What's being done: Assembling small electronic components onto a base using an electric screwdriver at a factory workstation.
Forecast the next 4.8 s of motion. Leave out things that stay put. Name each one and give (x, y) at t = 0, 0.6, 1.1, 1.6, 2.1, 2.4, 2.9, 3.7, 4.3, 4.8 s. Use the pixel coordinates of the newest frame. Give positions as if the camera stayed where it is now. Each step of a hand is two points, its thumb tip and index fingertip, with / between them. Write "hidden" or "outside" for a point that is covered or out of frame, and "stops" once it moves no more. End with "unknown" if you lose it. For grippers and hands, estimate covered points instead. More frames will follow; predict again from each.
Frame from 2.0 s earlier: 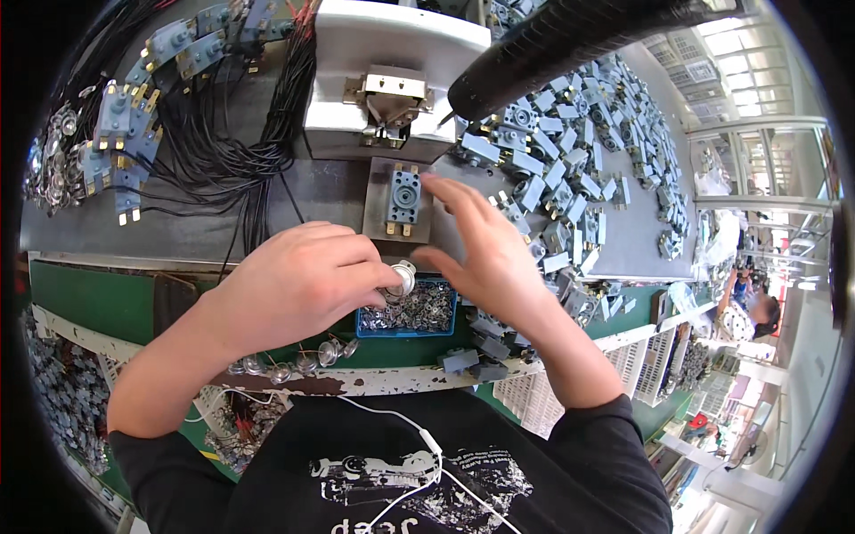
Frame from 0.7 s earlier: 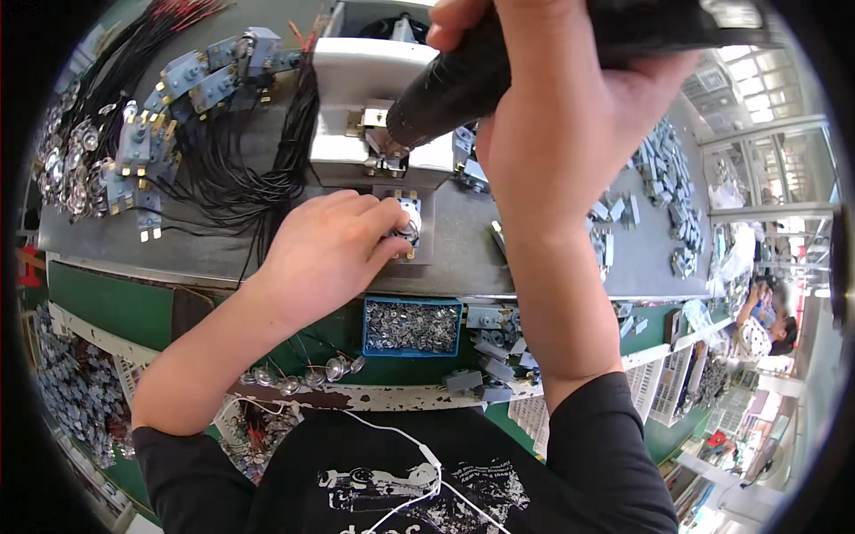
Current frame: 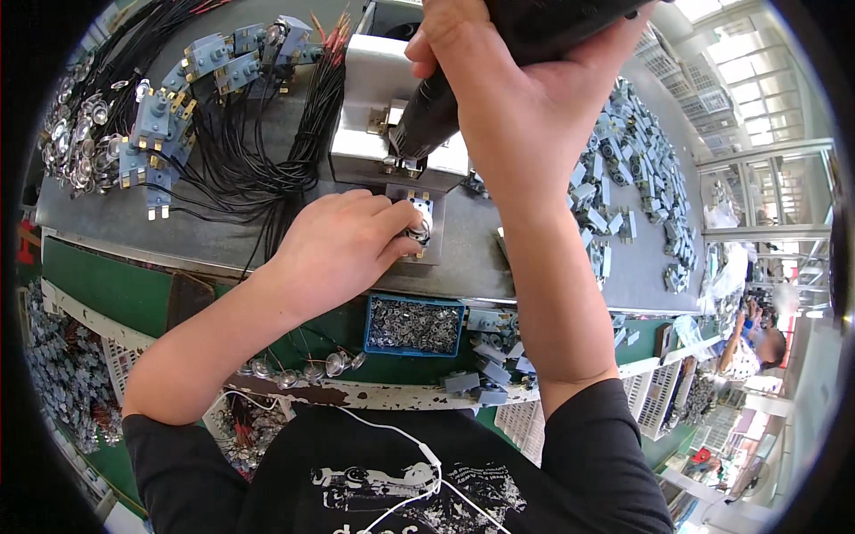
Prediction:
black electric screwdriver: (514, 40) (583, 80) (552, 92) (530, 84) (443, 158) (522, 140) (573, 65) (583, 80) (640, 168) (601, 138)
left hand: (410, 249)/(405, 226) (410, 249)/(403, 226) (407, 247)/(400, 226) (404, 245)/(399, 223) (403, 242)/(401, 215) (396, 329)/(399, 322) (395, 346)/(396, 340) (395, 351)/(406, 342) (401, 245)/(399, 234) (408, 247)/(405, 216)
right hand: outside (453, 38)/outside (435, 107)/(569, 75) (399, 84)/(490, 20) (423, 80)/(549, 18) (578, 114)/(662, 81) (571, 13)/(702, 10) (456, 55)/(609, 10) (511, 157)/(625, 110) (455, 123)/(551, 59)

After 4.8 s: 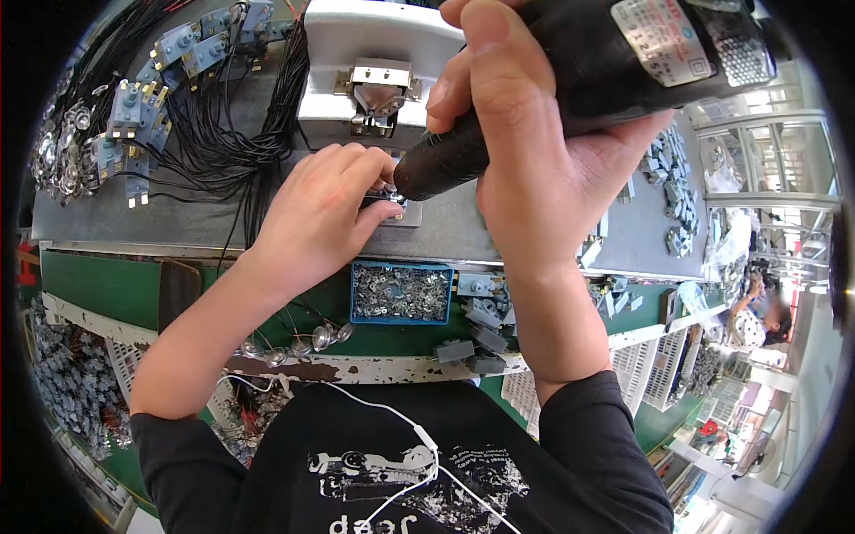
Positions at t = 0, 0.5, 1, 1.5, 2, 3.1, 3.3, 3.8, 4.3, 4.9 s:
black electric screwdriver: (581, 73) (490, 44) (524, 57) (564, 76) (602, 83) (572, 34) stops
blue-gray switch base: (501, 206) (501, 206) (501, 206) (501, 206) (501, 206) (463, 196) (440, 208) (387, 183) stops
round metal capsule with black lead: (391, 192) (391, 192) (391, 192) (391, 192) (375, 210) hidden hidden hidden hidden hidden
round metal capsule with black lead: hidden hidden hidden hidden hidden hidden (348, 337) (420, 292) (377, 316) (445, 238)
left hand: (389, 209)/(384, 177) (388, 211)/(377, 171) (388, 212)/(387, 168) (394, 216)/(396, 171) (367, 228)/(389, 189) (283, 286)/(283, 279) (289, 282)/(294, 276) (324, 265)/(333, 255) (332, 275)/(347, 261) (348, 244)/(357, 229)
right hand: (406, 58)/outside (354, 67)/outside (347, 59)/(369, 6) (371, 26)/(385, 10) (562, 18)/(605, 7) (501, 197)/(467, 133) (442, 243)/(442, 138) (390, 214)/(393, 156) (404, 325)/(390, 268) (438, 250)/(428, 201)

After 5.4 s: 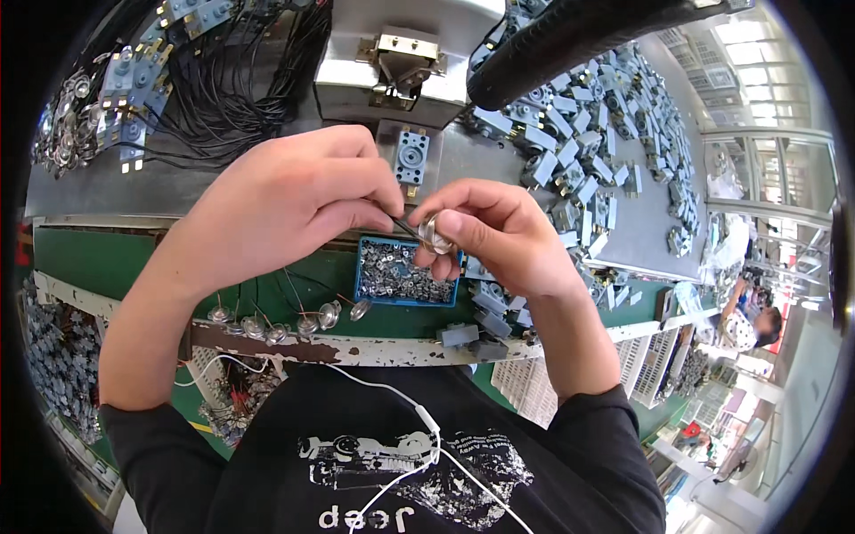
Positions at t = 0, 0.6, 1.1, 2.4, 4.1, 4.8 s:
black electric screwdriver: (574, 37) (574, 37) (574, 37) outside hidden hidden
round metal capsule with black lead: (436, 234) (416, 232) (412, 144) (418, 164) stops
left hand: (369, 219)/(381, 204) (367, 246)/(389, 258) (392, 182)/(400, 150) (404, 185)/(399, 165) stops
right hand: (443, 214)/(416, 200) (425, 223)/(400, 200) (528, 154)/(529, 125) outside unknown

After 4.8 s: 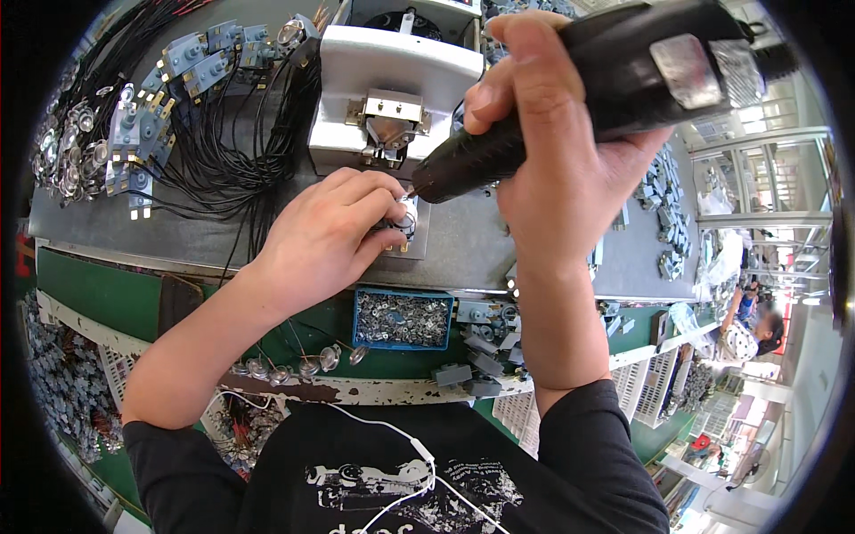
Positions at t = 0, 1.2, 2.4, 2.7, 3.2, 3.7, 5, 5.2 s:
black electric screwdriver: hidden (572, 80) (507, 125) (493, 135) (531, 136) hidden (593, 78) (621, 122)
left hand: (392, 239)/(389, 218) (391, 240)/(383, 216) (388, 240)/(383, 213) (393, 316)/(400, 308) (398, 340)/(413, 330) (379, 342)/(377, 333) (374, 238)/(375, 232) (388, 240)/(384, 232)

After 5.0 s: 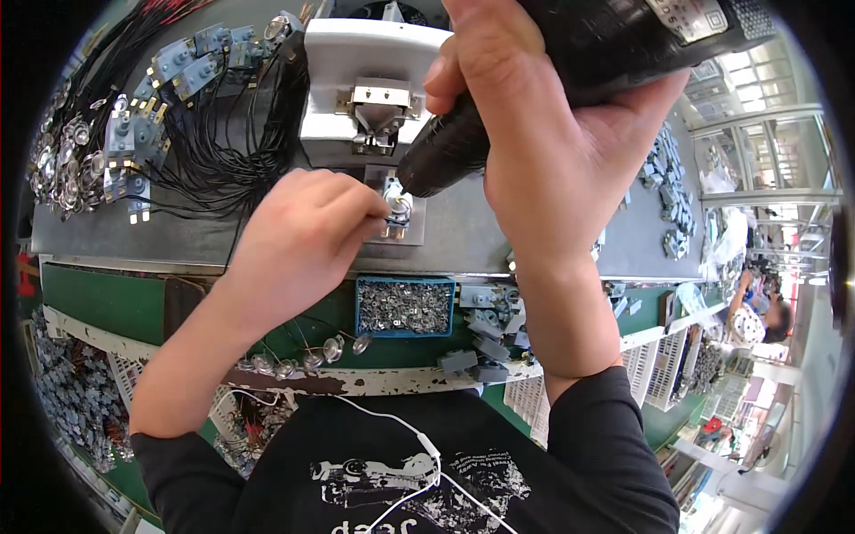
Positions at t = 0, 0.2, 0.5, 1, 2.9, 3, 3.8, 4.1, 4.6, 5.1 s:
black electric screwdriver: (581, 56) (613, 98) (612, 131) (589, 114) (600, 44) stops
round metal capsule with black lead: (362, 343) (362, 343) (362, 343) (362, 343) (362, 343) (362, 343) (409, 326) (398, 327) (421, 289) (446, 246)
left hand: (370, 228)/(371, 222) (386, 229)/(380, 222) (391, 229)/(382, 207) (393, 230)/(386, 198) (235, 44)/(237, 22) (236, 46)/(238, 22) (313, 292)/(341, 279) (321, 291)/(348, 279) (354, 302)/(374, 286) (344, 259)/(367, 242)
right hand: (457, 30)/outside (509, 69)/(635, 21) (485, 92)/(633, 22) (487, 84)/(583, 23) (540, 211)/(512, 191) (537, 212)/(511, 191) (414, 241)/(400, 217) (414, 235)/(399, 218) (417, 321)/(403, 283) (431, 258)/(411, 218)

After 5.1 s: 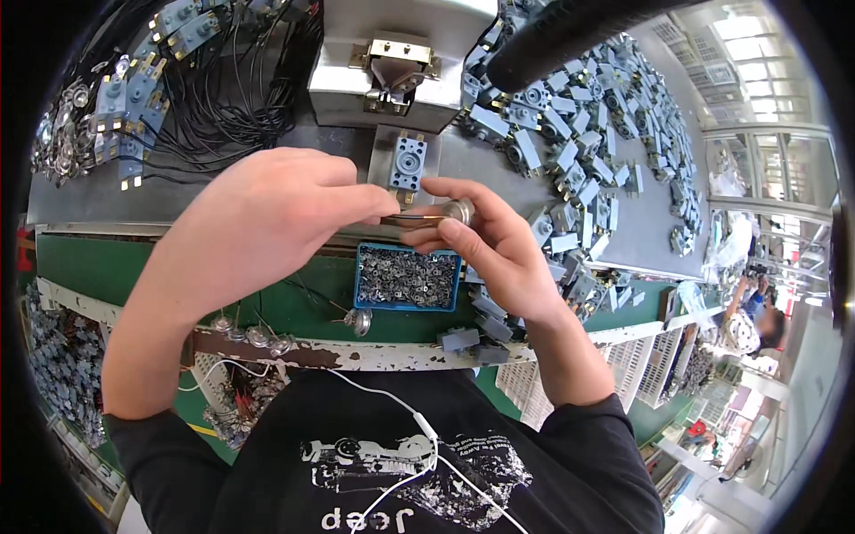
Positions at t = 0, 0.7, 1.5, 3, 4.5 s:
black electric screwdriver: (581, 29) (581, 29) (581, 29) outside (561, 15)
round metal capsule with black lead: (458, 214) (435, 234) (400, 258) (411, 182) (407, 176)
left hand: (348, 219)/(375, 201) (358, 223)/(362, 213) (357, 292)/(376, 286) (392, 188)/(391, 172) (389, 186)/(393, 167)
right hand: (443, 224)/(423, 182) (438, 218)/(406, 214) (394, 276)/(376, 254) outside outside

